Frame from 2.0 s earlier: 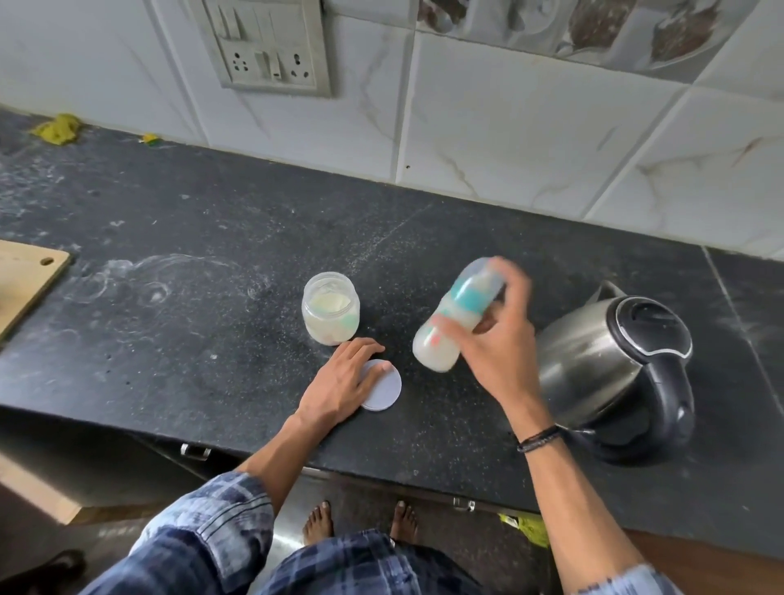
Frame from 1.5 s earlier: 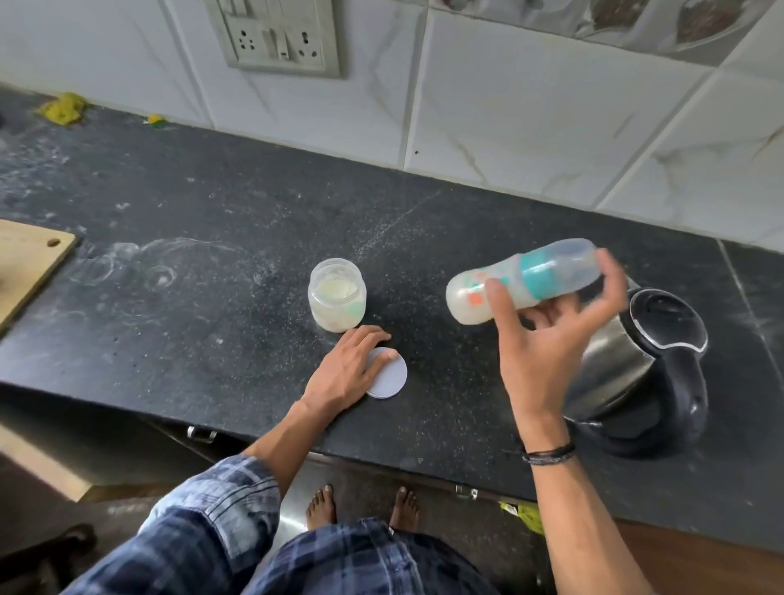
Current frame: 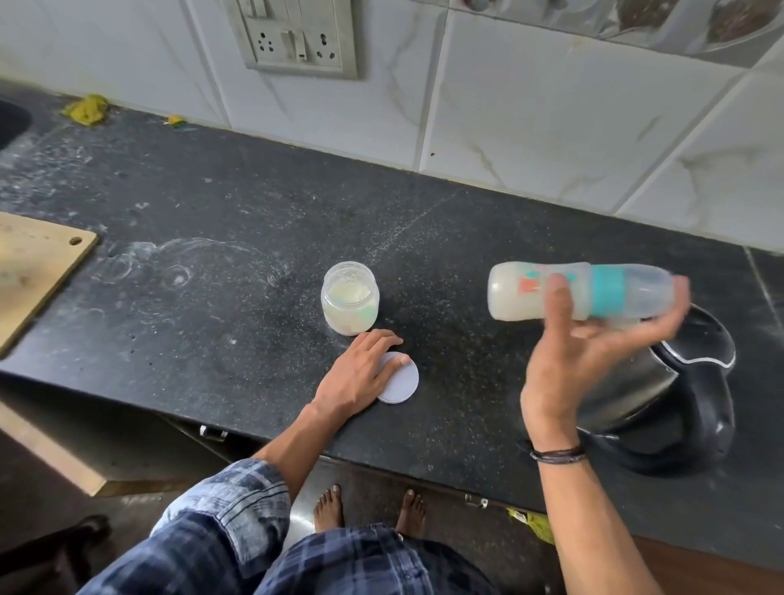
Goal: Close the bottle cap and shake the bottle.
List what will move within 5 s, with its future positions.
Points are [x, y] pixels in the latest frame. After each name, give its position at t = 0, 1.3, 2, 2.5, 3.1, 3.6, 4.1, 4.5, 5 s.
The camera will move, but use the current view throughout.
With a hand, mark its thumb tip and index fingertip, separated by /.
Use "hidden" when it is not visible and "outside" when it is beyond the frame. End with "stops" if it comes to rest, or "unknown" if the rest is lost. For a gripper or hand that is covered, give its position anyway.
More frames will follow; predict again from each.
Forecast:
baby bottle with teal collar: [581, 291] [494, 296] [545, 274] [496, 290] [503, 288] [517, 274] [559, 273] [524, 278] [541, 275]
right hand: [533, 283]/[646, 271] [474, 292]/[548, 236] [518, 266]/[616, 234] [483, 276]/[559, 231] [483, 276]/[563, 227] [497, 263]/[583, 226] [538, 261]/[627, 249] [506, 268]/[589, 238] [526, 262]/[617, 244]

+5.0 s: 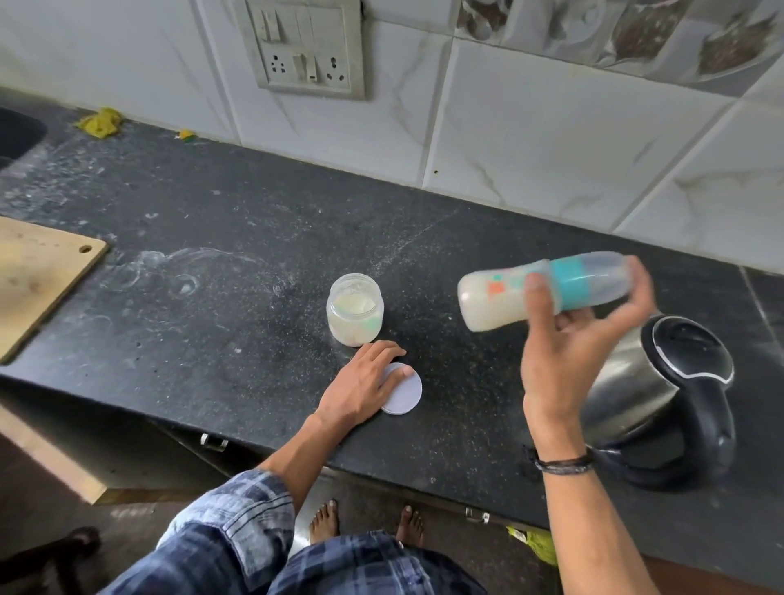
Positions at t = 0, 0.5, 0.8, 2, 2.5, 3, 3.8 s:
baby bottle with teal collar: [544, 290] [489, 312] [490, 305] [502, 298] [462, 343] [460, 354] [523, 301]
right hand: [529, 277]/[616, 261] [486, 295]/[543, 256] [484, 282]/[547, 241] [480, 291]/[547, 246] [441, 352]/[475, 308] [427, 372]/[476, 325] [474, 303]/[571, 268]

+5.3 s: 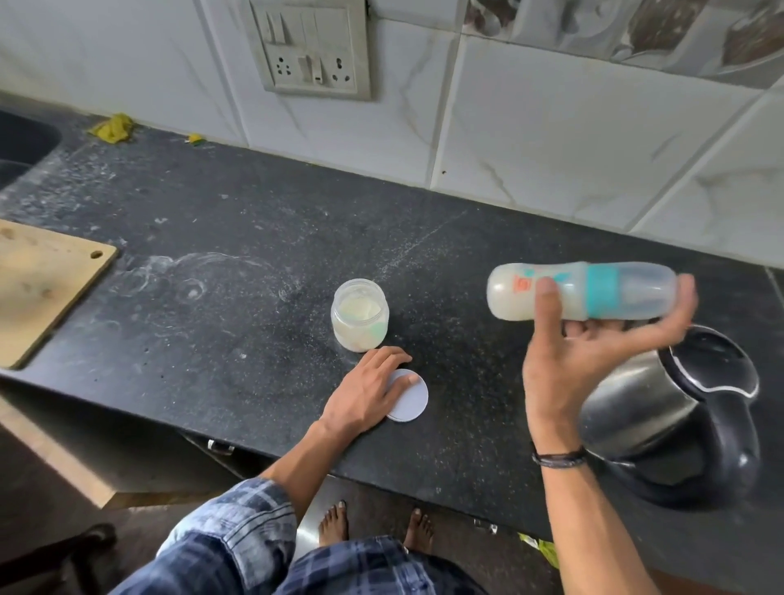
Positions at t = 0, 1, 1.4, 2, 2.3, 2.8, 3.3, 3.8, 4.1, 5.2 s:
baby bottle with teal collar: [581, 291] [560, 287] [512, 299] [503, 308] [513, 299] [566, 269] [509, 296] [581, 274] [573, 272] [518, 305]
right hand: [532, 282]/[654, 268] [527, 278]/[640, 252] [490, 291]/[574, 242] [489, 293]/[567, 246] [496, 286]/[578, 237] [536, 263]/[641, 228] [490, 288]/[569, 240] [546, 266]/[651, 249] [538, 266]/[645, 244] [502, 292]/[582, 247]

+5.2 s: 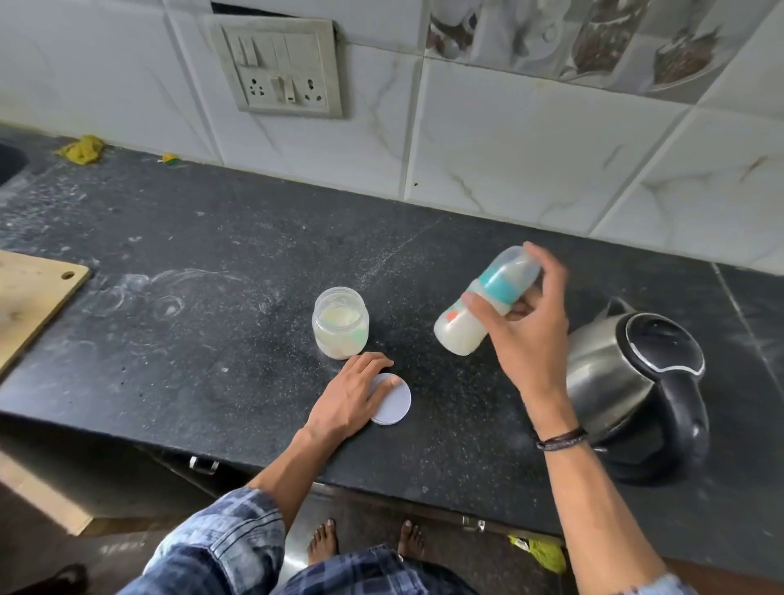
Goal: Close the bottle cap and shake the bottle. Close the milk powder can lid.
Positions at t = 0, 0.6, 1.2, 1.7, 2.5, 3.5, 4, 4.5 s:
baby bottle with teal collar: [488, 301] [467, 320] [444, 335] stops
round lavender jar lid: [388, 399] [388, 399] [388, 399] [388, 399] [385, 397] [361, 321] [338, 299] [336, 302]
left hand: [393, 378]/[389, 362] [393, 377]/[389, 362] [396, 376]/[389, 363] [399, 378]/[393, 361] [320, 369]/[325, 355] [348, 344]/[323, 290] [354, 341]/[330, 290] [350, 335]/[331, 292]
right hand: [472, 289]/[540, 244] [445, 331]/[480, 278] [429, 352]/[450, 299] [439, 379]/[451, 362] [368, 424]/[395, 378] [347, 347]/[360, 284] [331, 323]/[334, 263] [327, 323]/[335, 274]

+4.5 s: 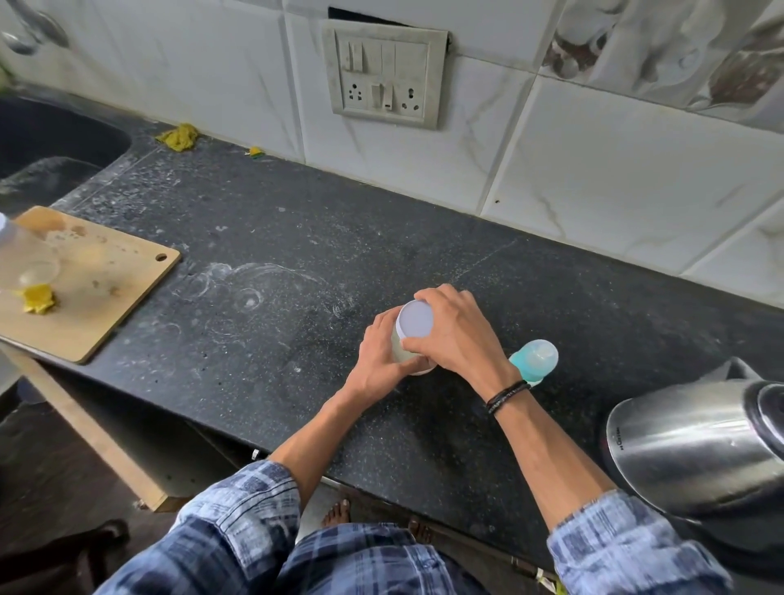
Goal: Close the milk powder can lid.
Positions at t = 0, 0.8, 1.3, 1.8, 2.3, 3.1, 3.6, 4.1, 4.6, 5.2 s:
right hand: [408, 340]/[420, 290] [412, 345]/[415, 294] [408, 343]/[415, 294] [394, 329]/[435, 291] [418, 345]/[414, 292] [393, 341]/[427, 288] [401, 341]/[426, 296] [408, 349]/[409, 294] [413, 347]/[420, 301] [433, 358]/[398, 307]

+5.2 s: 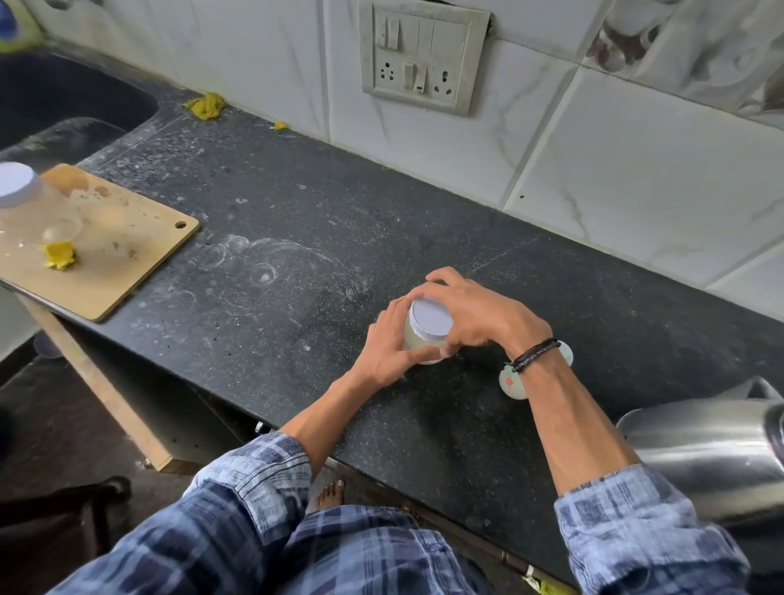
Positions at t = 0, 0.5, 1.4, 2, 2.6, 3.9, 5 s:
right hand: [443, 349]/[413, 295] [448, 336]/[412, 299] [426, 335]/[421, 288] [402, 313]/[445, 289] [429, 339]/[428, 295] [413, 319]/[444, 292] [413, 324]/[434, 285]

